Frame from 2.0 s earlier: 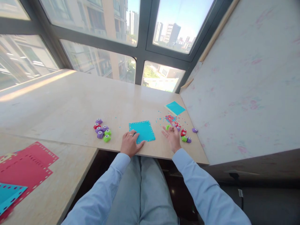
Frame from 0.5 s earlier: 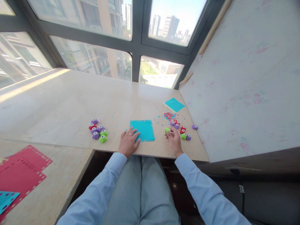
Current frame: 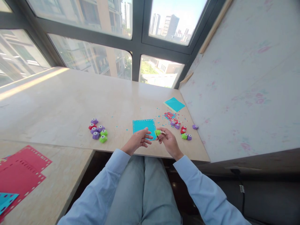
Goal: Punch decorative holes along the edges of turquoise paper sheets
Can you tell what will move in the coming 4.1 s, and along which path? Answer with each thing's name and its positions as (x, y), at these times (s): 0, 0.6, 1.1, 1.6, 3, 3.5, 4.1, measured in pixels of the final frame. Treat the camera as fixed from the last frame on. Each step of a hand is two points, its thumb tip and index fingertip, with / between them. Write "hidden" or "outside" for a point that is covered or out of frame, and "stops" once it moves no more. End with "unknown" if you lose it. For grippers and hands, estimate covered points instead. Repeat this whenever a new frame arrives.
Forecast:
green craft punch: (158, 133) (137, 137) (129, 137) stops
left hand: (149, 129)/(150, 134) (140, 140)/(138, 136) (129, 138)/(130, 134) stops
right hand: (158, 134)/(157, 130) (152, 139)/(150, 133) (159, 135)/(161, 130) (159, 131)/(160, 129) (152, 131)/(153, 132) stops

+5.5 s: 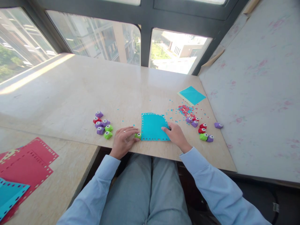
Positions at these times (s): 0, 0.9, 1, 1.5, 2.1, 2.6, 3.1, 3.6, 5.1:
left hand: (139, 137)/(140, 133) (139, 138)/(139, 131) (139, 138)/(139, 132) (139, 137)/(140, 131) (139, 137)/(140, 132) (134, 130)/(132, 126) (138, 130)/(131, 135) (140, 131)/(134, 136) (142, 134)/(130, 136)
right hand: (162, 127)/(166, 132) (161, 127)/(164, 118) (159, 132)/(161, 121) (155, 139)/(153, 132) (155, 139)/(152, 132) (158, 137)/(155, 128) (155, 138)/(154, 129) (155, 138)/(154, 129) (169, 128)/(166, 128)

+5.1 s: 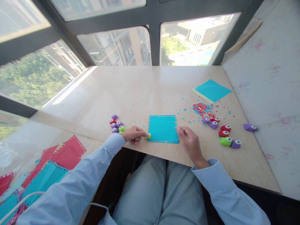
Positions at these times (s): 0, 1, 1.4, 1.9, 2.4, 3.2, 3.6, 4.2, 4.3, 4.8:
left hand: (151, 135)/(139, 137) (152, 135)/(140, 135) (152, 135)/(141, 138) (152, 135)/(141, 138) (152, 135)/(141, 137) (152, 135)/(141, 135) (152, 135)/(143, 134) (151, 137)/(145, 129) (152, 138)/(147, 130) (151, 138)/(149, 131)

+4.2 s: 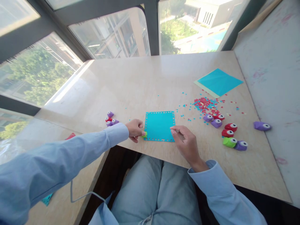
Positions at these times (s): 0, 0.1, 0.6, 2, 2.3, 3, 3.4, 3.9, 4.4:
green craft punch: (144, 135) (145, 135) (144, 135) (145, 136) (143, 136) (139, 130) (138, 131) (136, 132) (126, 131)
left hand: (147, 136)/(140, 128) (147, 137)/(141, 129) (147, 136)/(144, 130) (150, 136)/(136, 130) (147, 133)/(134, 131) (143, 133)/(143, 127) (141, 134)/(140, 127) (140, 135)/(139, 129) (127, 134)/(127, 127)
right hand: (173, 130)/(170, 130) (173, 131)/(170, 130) (172, 132)/(169, 131) (171, 133)/(167, 132) (171, 133)/(168, 132) (177, 131)/(175, 129) (179, 132)/(176, 130) (176, 142)/(174, 139) (176, 141)/(174, 139)

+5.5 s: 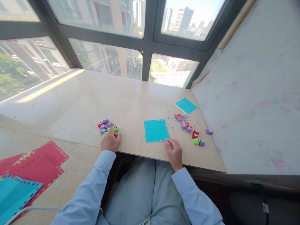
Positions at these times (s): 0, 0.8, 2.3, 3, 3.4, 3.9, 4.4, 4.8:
left hand: (119, 132)/(115, 126) (146, 136)/(148, 140) (161, 140)/(159, 132) (161, 139)/(159, 132) (161, 138)/(160, 132) (161, 139)/(160, 132) stops
right hand: (167, 142)/(165, 141) (169, 141)/(167, 140) (177, 148)/(172, 147) (178, 152)/(170, 148) (178, 152)/(170, 148) (180, 151)/(171, 153) (177, 148)/(174, 145) (195, 144)/(194, 140)

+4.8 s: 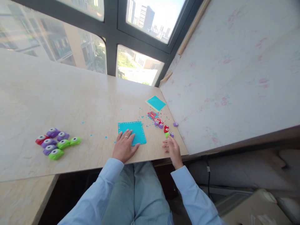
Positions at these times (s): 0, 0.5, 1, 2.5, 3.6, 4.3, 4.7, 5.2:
green craft punch: (167, 135) (167, 135) (168, 136) (149, 140) (149, 141) (148, 140) stops
right hand: (167, 140)/(166, 136) (165, 136)/(167, 133) (168, 136)/(170, 135) (152, 141)/(149, 138) (150, 142)/(147, 136) stops

